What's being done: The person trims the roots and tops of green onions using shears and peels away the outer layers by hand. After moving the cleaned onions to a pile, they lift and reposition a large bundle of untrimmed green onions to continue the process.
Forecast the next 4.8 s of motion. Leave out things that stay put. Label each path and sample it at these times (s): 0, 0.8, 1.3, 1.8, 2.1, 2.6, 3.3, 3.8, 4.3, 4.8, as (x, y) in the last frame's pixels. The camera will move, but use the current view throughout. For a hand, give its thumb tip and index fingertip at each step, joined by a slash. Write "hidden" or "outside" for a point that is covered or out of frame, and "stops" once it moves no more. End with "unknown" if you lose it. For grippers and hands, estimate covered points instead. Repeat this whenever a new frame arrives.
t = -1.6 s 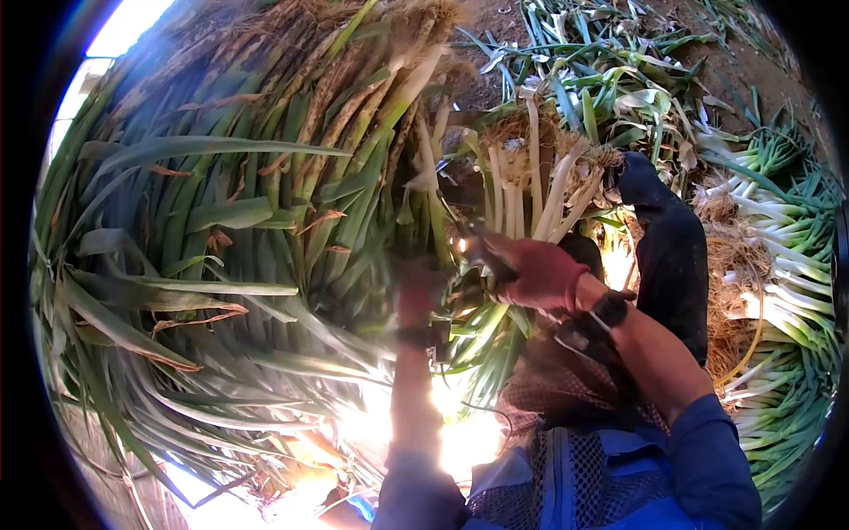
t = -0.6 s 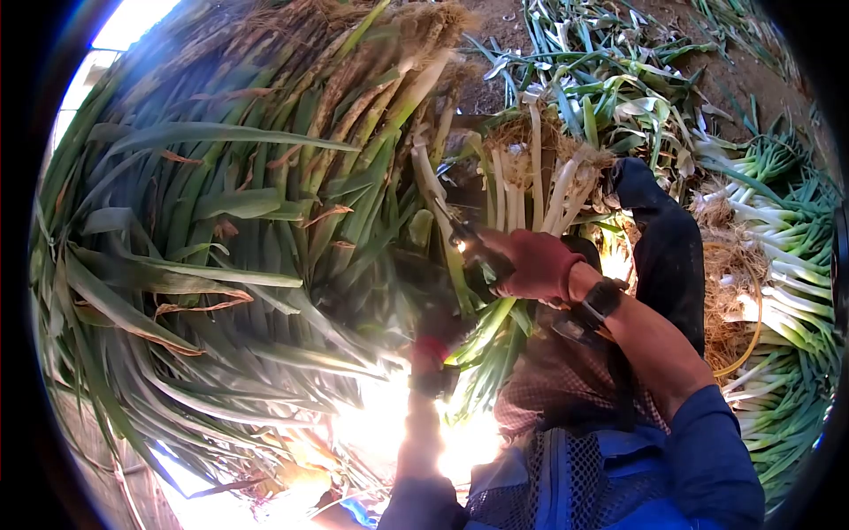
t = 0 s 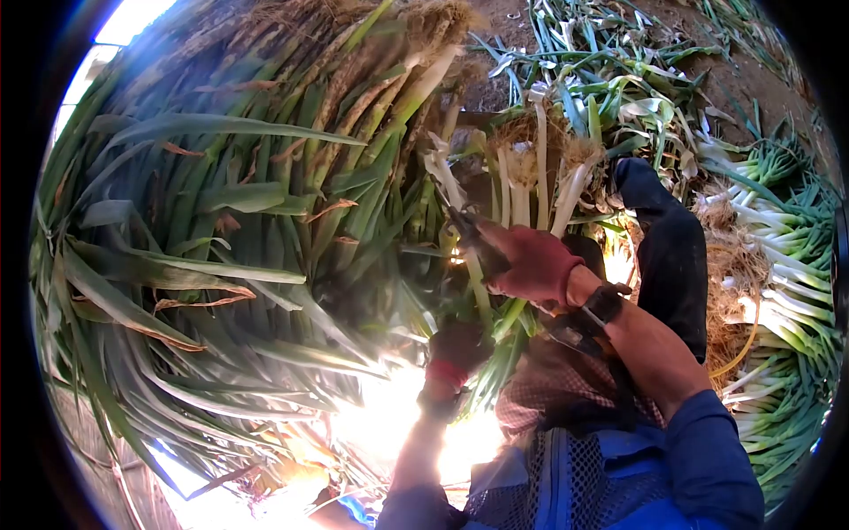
metal trimming tool with yellow hose: (474, 238) (460, 220) (486, 241) (461, 262) (457, 192) (468, 146) (480, 163) (504, 263) (498, 247) (492, 241)
slender green onion: (470, 252) (492, 265) (496, 212) (498, 172) (498, 172) (498, 172) (498, 172) hidden hidden hidden
pale-stemmed green onion: hidden hidden (429, 185) (429, 185) (426, 180) (435, 163) (451, 167) (494, 210) hidden hidden
left hand: (488, 335)/(477, 331) (508, 305)/(488, 313) (500, 306)/(486, 310) (463, 282)/(456, 283) (434, 242)/(429, 241) (437, 202)/(417, 187) (452, 212)/(432, 205) (490, 285)/(471, 280) (445, 228)/(435, 218) (429, 226)/(414, 206)
right hand: (497, 274)/(488, 217) (478, 260)/(473, 209) (508, 283)/(501, 224) (478, 288)/(466, 235) (473, 233)/(469, 193) (479, 176)/(477, 144) (495, 193)/(492, 155) (518, 292)/(511, 238) (510, 281)/(507, 226) (506, 279)/(496, 220)

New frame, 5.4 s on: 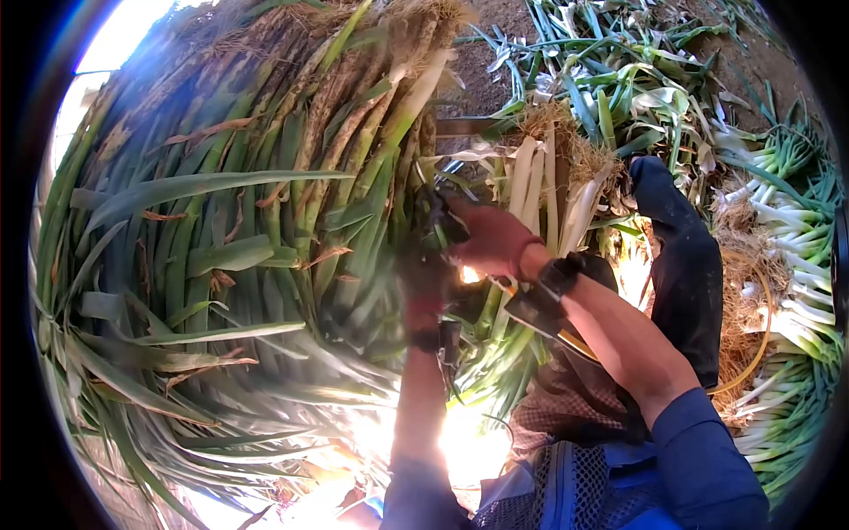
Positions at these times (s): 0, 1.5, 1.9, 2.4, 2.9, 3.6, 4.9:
metal trimming tool with yellow hose: (442, 219) (522, 297) (530, 284) (530, 296) (538, 301) (516, 299) (520, 264)
green onion with loose skin: (424, 205) (447, 221) (478, 165) (391, 109) (392, 176) (457, 246) (484, 205)
left hand: (432, 243)/(419, 228) (431, 258)/(420, 253) (469, 190)/(446, 192) (418, 142)/(389, 142) (408, 211)/(394, 212) (469, 291)/(467, 269) (485, 306)/(478, 289)
right hand: (453, 254)/(446, 203) (540, 340)/(534, 277) (543, 331)/(541, 266) (544, 341)/(538, 277) (547, 341)/(545, 278) (529, 339)/(525, 280) (533, 311)/(532, 244)

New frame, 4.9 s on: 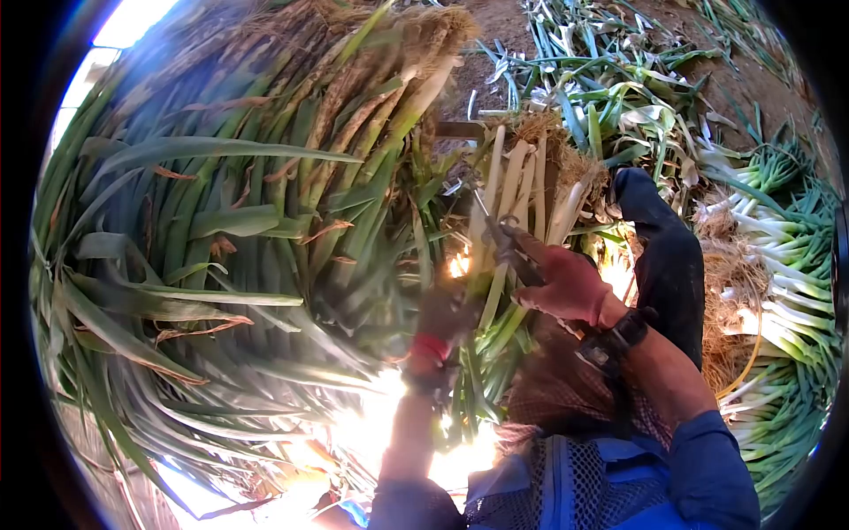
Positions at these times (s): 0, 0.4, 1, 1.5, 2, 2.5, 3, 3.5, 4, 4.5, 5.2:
metal trimming tool with yellow hose: (511, 249) (499, 285) (514, 267) (509, 273) (519, 247) (496, 263) (477, 276) (440, 188) (470, 241) (476, 238) (485, 251)
thin green onion: hidden hidden hidden hidden hidden (423, 180) (423, 205) (425, 206) (436, 212) (458, 195) (474, 194)
left hand: (475, 293)/(468, 279) (440, 252)/(428, 238) (435, 176)/(419, 165) (417, 237)/(420, 234) (462, 156)/(455, 137) (431, 219)/(414, 209) (448, 262)/(432, 249) (451, 269)/(433, 250) (460, 288)/(447, 270) (467, 306)/(459, 289) (470, 300)/(468, 276)
right hand: (522, 293)/(522, 232) (514, 324)/(504, 264) (530, 313)/(527, 251) (526, 318)/(522, 260) (527, 298)/(523, 236) (511, 305)/(506, 244) (493, 313)/(484, 265) (461, 214)/(448, 169) (493, 273)/(479, 221) (495, 271)/(487, 217) (491, 285)/(492, 229)

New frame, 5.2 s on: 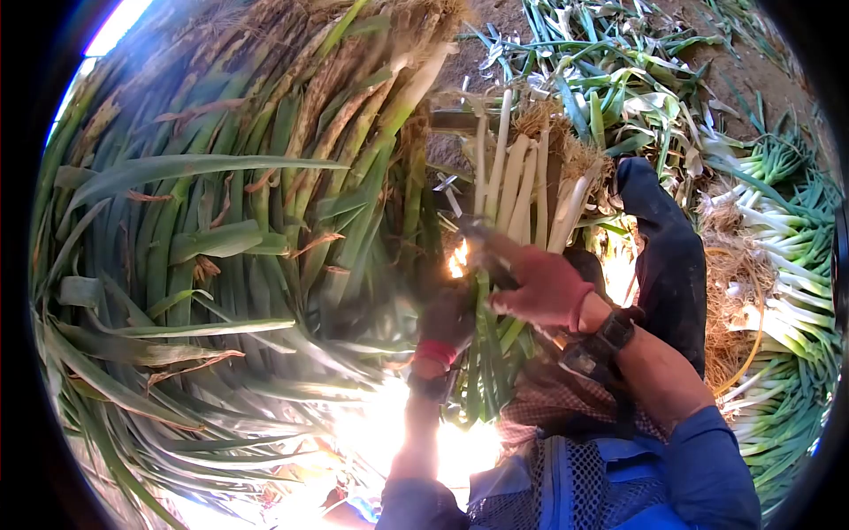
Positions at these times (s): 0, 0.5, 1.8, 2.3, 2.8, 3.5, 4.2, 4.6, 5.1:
metal trimming tool with yellow hose: (488, 258) (455, 270) (488, 214) (495, 203) (502, 186) (470, 168) (503, 246) (529, 299) (568, 282)
thin green onion: (479, 205) (486, 186) (486, 186) (486, 186) (486, 186) (486, 186) (486, 186) hidden hidden
thick green onion: (413, 205) (413, 205) (456, 200) (455, 199) (447, 196) (443, 194) (451, 200) (455, 170) (472, 214)
left hand: (472, 305)/(469, 279) (473, 302)/(464, 289) (452, 238)/(433, 235) (452, 239)/(433, 235) (452, 246)/(423, 244) (448, 245)/(423, 245) (447, 252)/(427, 249) (458, 229)/(435, 220) (473, 276)/(450, 261)
right hand: (497, 295)/(496, 233) (472, 298)/(463, 246) (506, 257)/(502, 209) (510, 245)/(506, 193) (517, 229)/(518, 184) (499, 197)/(490, 167) (527, 293)/(517, 238) (542, 345)/(539, 276) (569, 336)/(579, 265)

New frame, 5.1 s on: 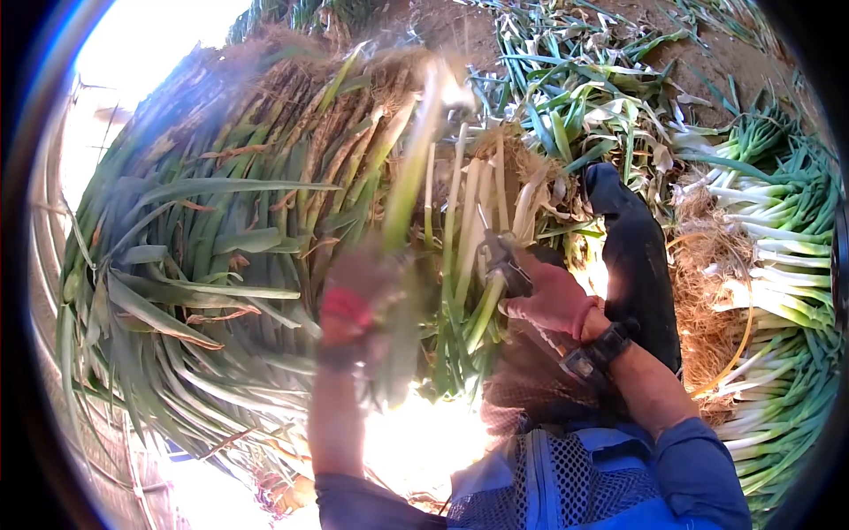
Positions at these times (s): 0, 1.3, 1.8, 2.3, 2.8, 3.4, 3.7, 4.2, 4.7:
thick green onion: (402, 205) (452, 237) (434, 218) (435, 232) (434, 217) hidden hidden hidden hidden
bunch of peeled green onions: (478, 228) (478, 228) (470, 226) (471, 231) (462, 218) (466, 218) (465, 224) (451, 243) (414, 273)
left hand: (409, 248)/(400, 243) (461, 249)/(444, 227) (444, 238)/(430, 215) (431, 222)/(417, 204) (445, 223)/(442, 212) (456, 237)/(458, 230) (458, 239)/(458, 230) (451, 283)/(449, 260) (453, 316)/(424, 279)
right hand: (505, 303)/(513, 248) (506, 240)/(529, 235) (477, 200)/(491, 198) (484, 212)/(500, 212) (475, 214)/(479, 211) (472, 209)/(476, 214) (469, 220)/(468, 217) (455, 238)/(455, 235) (428, 244)/(408, 230)

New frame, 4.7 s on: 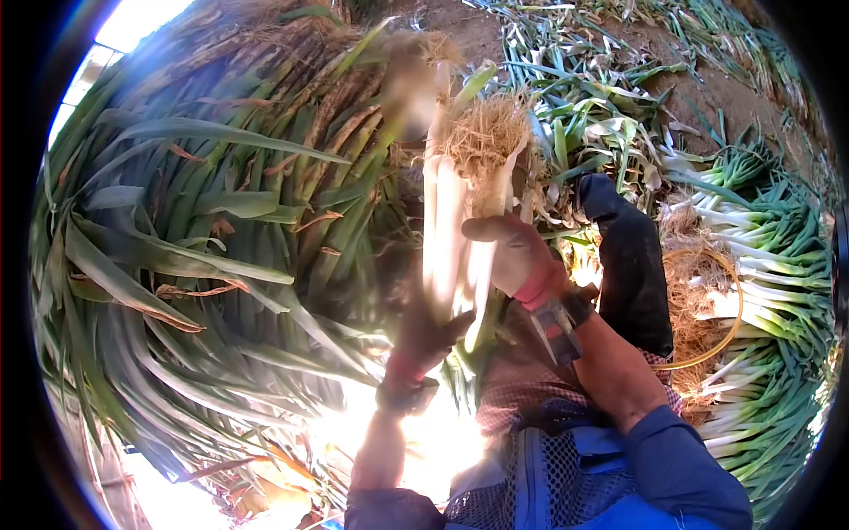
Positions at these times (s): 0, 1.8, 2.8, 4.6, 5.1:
bunch of peeled green onions: (458, 252) (366, 308) (381, 337) (476, 290) (490, 286)
white onion peel: hidden (401, 230) (570, 127) hidden hidden
left hand: (471, 308)/(438, 267) (393, 334)/(373, 306) (410, 380)/(385, 348) (475, 338)/(461, 302) (488, 338)/(471, 301)
right hand: (473, 223)/(447, 206) (560, 69)/(555, 58) (573, 139)/(556, 123) (600, 165)/(587, 174) (564, 224)/(574, 219)

